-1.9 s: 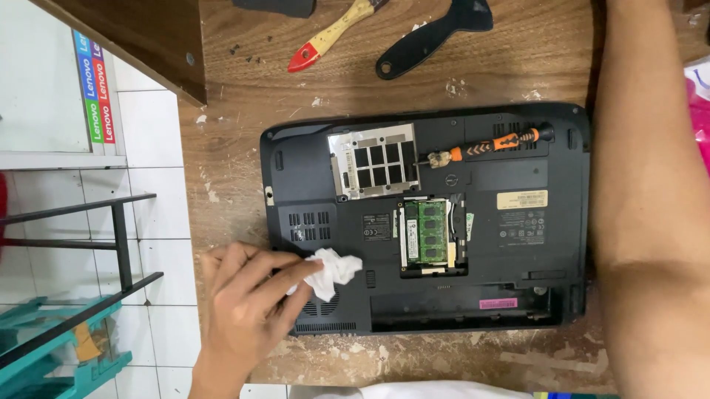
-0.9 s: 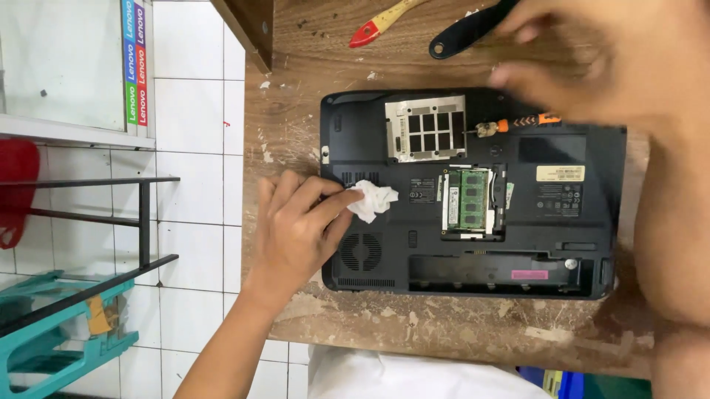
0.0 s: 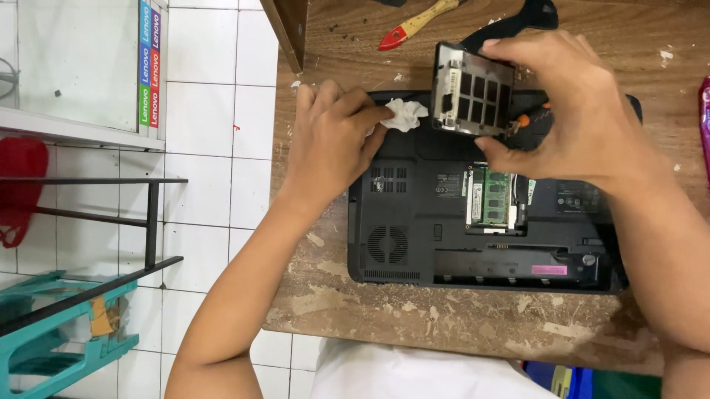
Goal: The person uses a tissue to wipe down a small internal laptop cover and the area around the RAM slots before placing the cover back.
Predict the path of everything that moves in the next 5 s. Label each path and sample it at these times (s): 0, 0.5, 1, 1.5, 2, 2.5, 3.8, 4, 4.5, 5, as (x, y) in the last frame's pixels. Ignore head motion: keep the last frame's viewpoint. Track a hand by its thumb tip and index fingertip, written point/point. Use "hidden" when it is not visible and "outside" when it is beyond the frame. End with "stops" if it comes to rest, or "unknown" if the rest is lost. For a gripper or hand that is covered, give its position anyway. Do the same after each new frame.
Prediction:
crumpled white tissue: (405, 114) (422, 155) (461, 122) (422, 186) (387, 242) (378, 163) (357, 262) (361, 271) (398, 268) (467, 245)
small metal-lined laptop cover with black grid: (473, 92) (552, 148) (560, 187) (546, 189) (566, 168) (567, 163) (563, 161) stops
left hand: (383, 121)/(388, 115) (394, 152)/(405, 149) (431, 114)/(440, 116) (398, 180)/(405, 179) (357, 238)/(372, 232) (356, 169)/(363, 160) (336, 260)/(346, 259) (334, 266)/(347, 269) (373, 263)/(385, 265) (440, 234)/(454, 238)
right hand: (484, 137)/(491, 51) (553, 189)/(589, 111) (556, 221)/(597, 161) (542, 223)/(587, 158) (555, 203)/(606, 145) (557, 195)/(603, 138) (555, 193)/(596, 136) (553, 196)/(599, 136) stops

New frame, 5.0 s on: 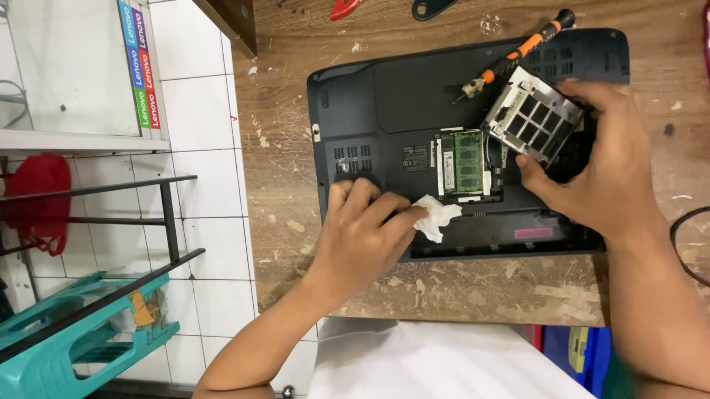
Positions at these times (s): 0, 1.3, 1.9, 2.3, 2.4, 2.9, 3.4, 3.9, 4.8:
crumpled white tissue: (436, 217) (449, 222) (370, 222) (393, 220) (405, 220) (451, 219) (409, 217) (373, 220) (366, 230)
small metal-lined laptop cover with black grid: (535, 117) (494, 154) (481, 165) (478, 163) (477, 163) (477, 160) (478, 163) (418, 164) (416, 166)
left hand: (410, 209)/(422, 212) (427, 226)/(434, 218) (357, 235)/(363, 219) (378, 228)/(384, 217) (386, 226)/(395, 214) (432, 221)/(438, 217) (394, 221)/(396, 217) (363, 224)/(361, 222) (331, 228)/(341, 227)
right hand: (524, 153)/(569, 88) (496, 188)/(522, 118) (493, 194)/(500, 125) (486, 195)/(500, 124) (487, 196)/(497, 126) (488, 192)/(496, 122) (487, 198)/(510, 139) (424, 201)/(434, 145) (373, 241)/(372, 234)

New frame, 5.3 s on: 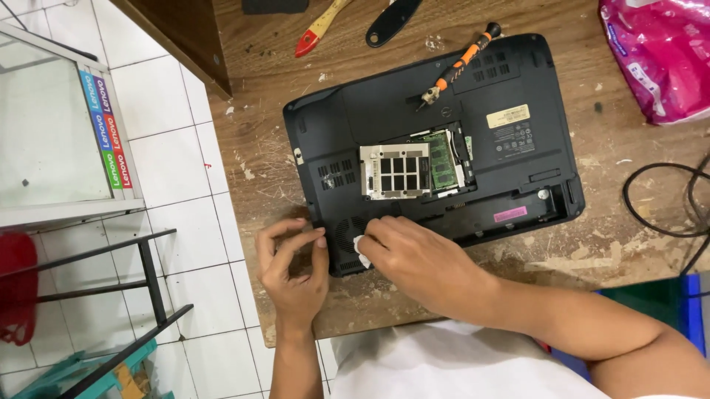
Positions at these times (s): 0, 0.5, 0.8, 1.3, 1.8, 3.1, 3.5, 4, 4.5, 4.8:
crumpled white tissue: (362, 248) (394, 250) (427, 233) (419, 241) (497, 180) (519, 152) (517, 174) (520, 170) (539, 137) (548, 138)
small metal-lined laptop cover with black grid: (395, 171) (395, 171) (395, 171) (395, 171) (395, 171) (395, 171) (395, 171) (395, 172) (417, 166) (475, 156)
left hand: (318, 233)/(322, 231) (320, 230)/(321, 226) (327, 224)/(330, 220) (325, 221)/(329, 218) (324, 220)/(329, 217) (320, 219)/(324, 218) (321, 218)/(324, 215) (399, 217)/(376, 153) (423, 198)/(426, 119) (469, 181)/(511, 108)
right hand: (383, 251)/(370, 249) (408, 251)/(399, 244) (447, 246)/(438, 238) (459, 243)/(423, 237) (504, 176)/(494, 162) (528, 146)/(513, 140) (524, 170)/(506, 167) (523, 167)/(507, 163) (535, 141)/(531, 118) (539, 135)/(534, 119)

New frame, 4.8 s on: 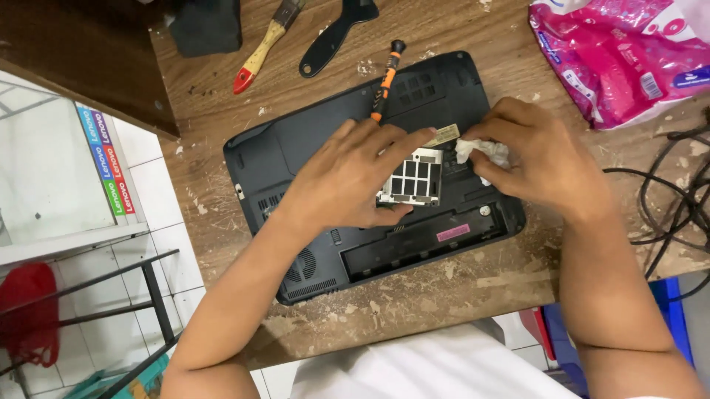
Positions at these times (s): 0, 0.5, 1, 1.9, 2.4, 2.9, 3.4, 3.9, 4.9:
crumpled white tissue: (480, 154) (449, 165) (449, 172) (445, 157) (455, 154) (466, 147) (480, 135) (472, 119) (454, 148)
small metal-lined laptop cover with black grid: (410, 177) (415, 180) (415, 179) (416, 179) (417, 177) (414, 169) (409, 169) (408, 169) (409, 160)
left hand: (406, 202)/(429, 132) (402, 216)/(417, 151) (399, 220)/(416, 148) (400, 214)/(410, 154) (397, 214)/(416, 151) (397, 214)/(411, 145) (413, 207)/(403, 146) (390, 161)/(385, 140) (393, 201)/(403, 132)
right hand: (472, 151)/(465, 136) (450, 165)/(438, 152) (453, 171)/(438, 159) (447, 146)/(439, 137) (456, 143)/(448, 136) (463, 143)/(456, 134) (480, 127)/(471, 118) (485, 112)/(463, 119) (442, 148)/(429, 144)

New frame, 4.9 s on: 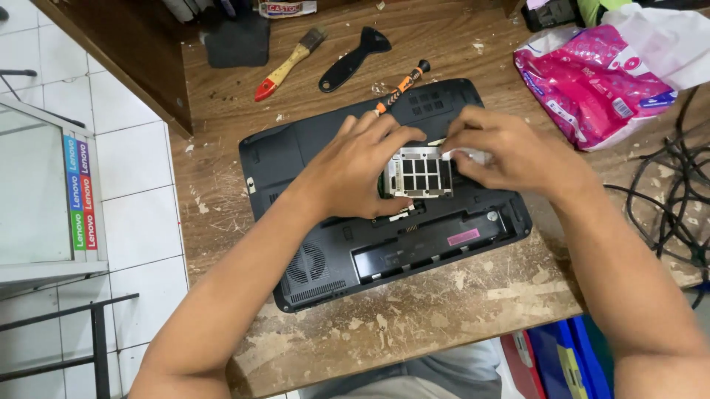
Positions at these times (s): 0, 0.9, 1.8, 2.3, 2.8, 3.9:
crumpled white tissue: (466, 155) (498, 179) (482, 185) (500, 149) (516, 138) (456, 162)
small metal-lined laptop cover with black grid: (419, 173) (424, 173) (432, 188) (432, 186) (440, 175) (434, 182)
left hand: (406, 207)/(420, 137) (405, 199)/(427, 143) (415, 221)/(432, 148) (411, 222)/(435, 151) (414, 203)/(440, 154) (415, 221)/(440, 135)
right hand: (454, 156)/(442, 152) (479, 188)/(469, 187) (465, 191)/(456, 184) (475, 141)/(477, 136) (501, 120)/(513, 114) (435, 157)/(432, 156)

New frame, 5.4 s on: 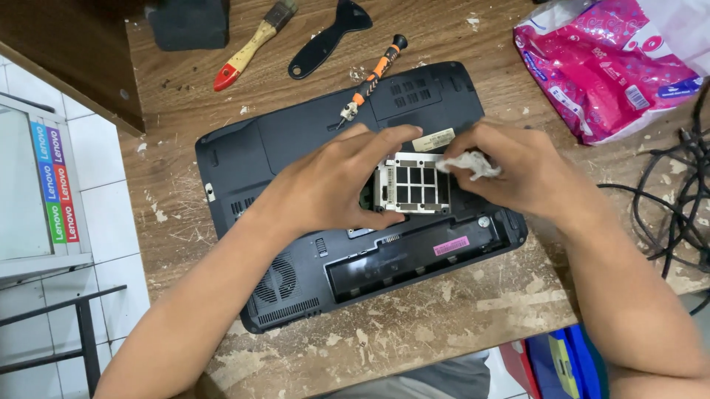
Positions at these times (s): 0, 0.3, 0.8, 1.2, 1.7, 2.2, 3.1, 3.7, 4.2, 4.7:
crumpled white tissue: (469, 165) (452, 170) (450, 166) (450, 170) (448, 176) (440, 166) (440, 180) (467, 179) (470, 173) (459, 181)
right hand: (451, 173)/(453, 162) (434, 173)/(440, 168) (427, 166)/(445, 162) (428, 172)/(427, 160) (427, 181)/(432, 169) (433, 164)/(435, 159) (451, 179)/(437, 172) (462, 184)/(447, 174) (468, 177)/(453, 167) (466, 183)/(448, 175)

